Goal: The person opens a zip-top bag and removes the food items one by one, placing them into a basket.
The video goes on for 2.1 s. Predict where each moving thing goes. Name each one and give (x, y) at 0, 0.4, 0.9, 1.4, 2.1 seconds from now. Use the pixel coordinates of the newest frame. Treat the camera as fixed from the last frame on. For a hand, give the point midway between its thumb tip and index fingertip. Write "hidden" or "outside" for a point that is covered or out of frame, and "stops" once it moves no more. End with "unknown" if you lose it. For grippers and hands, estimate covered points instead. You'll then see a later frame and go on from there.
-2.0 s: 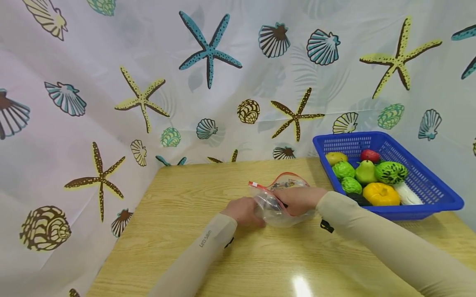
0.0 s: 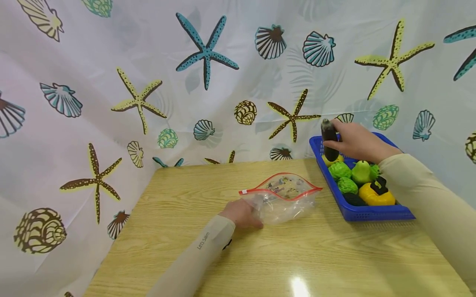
clear zip-top bag with red seal: (283, 200) (283, 200) (282, 200) (275, 187) (268, 185)
dark purple eggplant: (329, 140) (339, 147) (341, 157) (344, 158) (348, 160)
left hand: (262, 209) (262, 209) (262, 209) (260, 208) (247, 176)
right hand: (322, 139) (330, 148) (334, 153) (303, 161) (291, 187)

